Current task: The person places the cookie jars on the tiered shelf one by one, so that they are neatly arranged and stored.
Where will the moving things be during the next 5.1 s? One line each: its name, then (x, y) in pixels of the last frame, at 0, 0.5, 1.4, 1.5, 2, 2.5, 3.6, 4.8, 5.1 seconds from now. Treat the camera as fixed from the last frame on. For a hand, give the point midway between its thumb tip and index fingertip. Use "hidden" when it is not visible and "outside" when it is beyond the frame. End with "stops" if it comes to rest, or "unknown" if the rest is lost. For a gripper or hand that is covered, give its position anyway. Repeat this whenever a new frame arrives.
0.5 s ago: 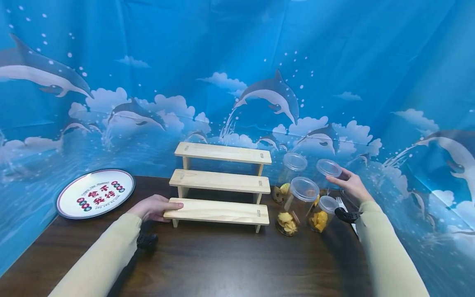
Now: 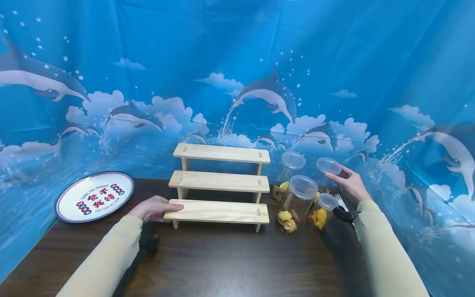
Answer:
tall clear jar with orange cookies: (322, 178) (330, 173) (344, 145) (341, 142) (320, 128) (289, 122) (229, 123) (217, 124) (217, 124)
right hand: (328, 169) (338, 161) (354, 130) (352, 126) (330, 110) (296, 103) (230, 101) (237, 101) (253, 105)

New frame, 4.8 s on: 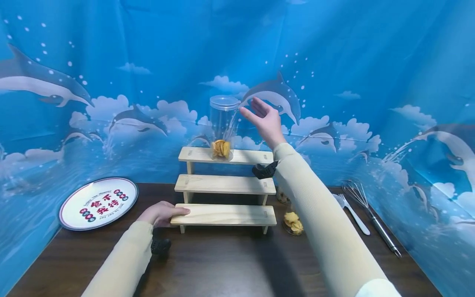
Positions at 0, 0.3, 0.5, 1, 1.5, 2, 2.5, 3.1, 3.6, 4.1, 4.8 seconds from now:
tall clear jar with yellow-brown cookies: (283, 195) (283, 195) (283, 195) (283, 195) (283, 195) (283, 195) (283, 195) (283, 195) (307, 173) (304, 173) (302, 170)
right hand: (243, 103) (259, 107) (271, 111) (304, 129) (317, 148) (316, 153) (310, 159) (303, 161) (301, 161) (298, 162) (304, 156)

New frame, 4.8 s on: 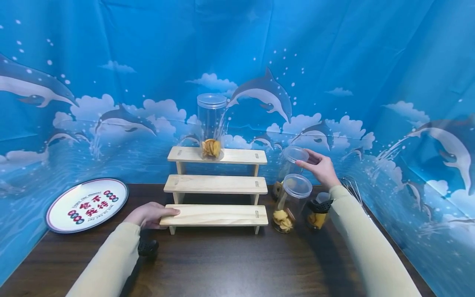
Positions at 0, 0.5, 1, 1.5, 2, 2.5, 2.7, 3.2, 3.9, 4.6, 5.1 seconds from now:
tall clear jar with yellow-brown cookies: (286, 170) (297, 160) (297, 142) (284, 125) (265, 126) (253, 126) stops
right hand: (296, 155) (306, 142) (308, 121) (296, 102) (274, 101) (260, 102) (258, 103) (256, 103) (269, 108) (292, 141) (298, 166)

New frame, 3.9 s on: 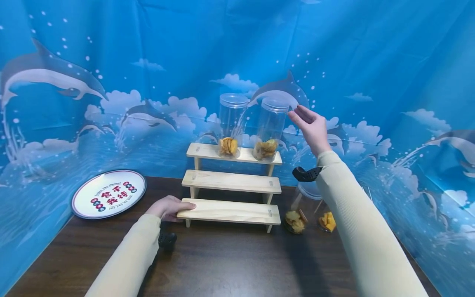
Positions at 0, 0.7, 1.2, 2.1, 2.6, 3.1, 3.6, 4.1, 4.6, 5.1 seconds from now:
tall clear jar with pale yellow and red snacks: (303, 206) (303, 206) (303, 206) (303, 206) (304, 205) (305, 204) (310, 194) (316, 177) (307, 170) (287, 167)
right hand: (289, 109) (310, 142) (315, 167) (310, 183) (309, 186) (311, 183) (318, 174) (326, 159) (318, 149) (296, 145)

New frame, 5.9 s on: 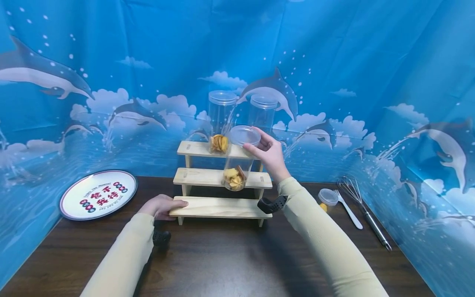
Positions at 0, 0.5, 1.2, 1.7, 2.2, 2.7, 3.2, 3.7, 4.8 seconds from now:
tall clear jar with pale yellow and red snacks: (239, 159) (227, 156) (217, 154) stops
right hand: (243, 136) (229, 132) (217, 131) (216, 130) (217, 129) (222, 130) (243, 142) (266, 157) (329, 182)

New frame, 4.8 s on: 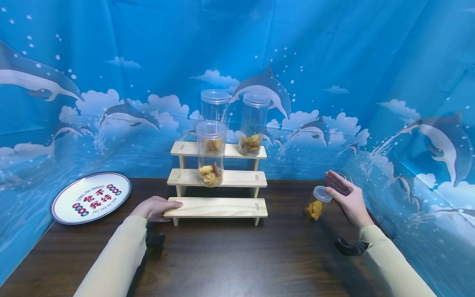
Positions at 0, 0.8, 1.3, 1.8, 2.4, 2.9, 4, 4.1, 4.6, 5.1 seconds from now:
small clear jar with orange snacks: (318, 204) (318, 204) (320, 202) (318, 202) (317, 195) (310, 185) (268, 162) (263, 162) (248, 162) (246, 165)
right hand: (322, 180) (324, 193) (321, 195) (321, 194) (319, 188) (312, 175) (272, 150) (267, 150) (252, 150) (249, 152)

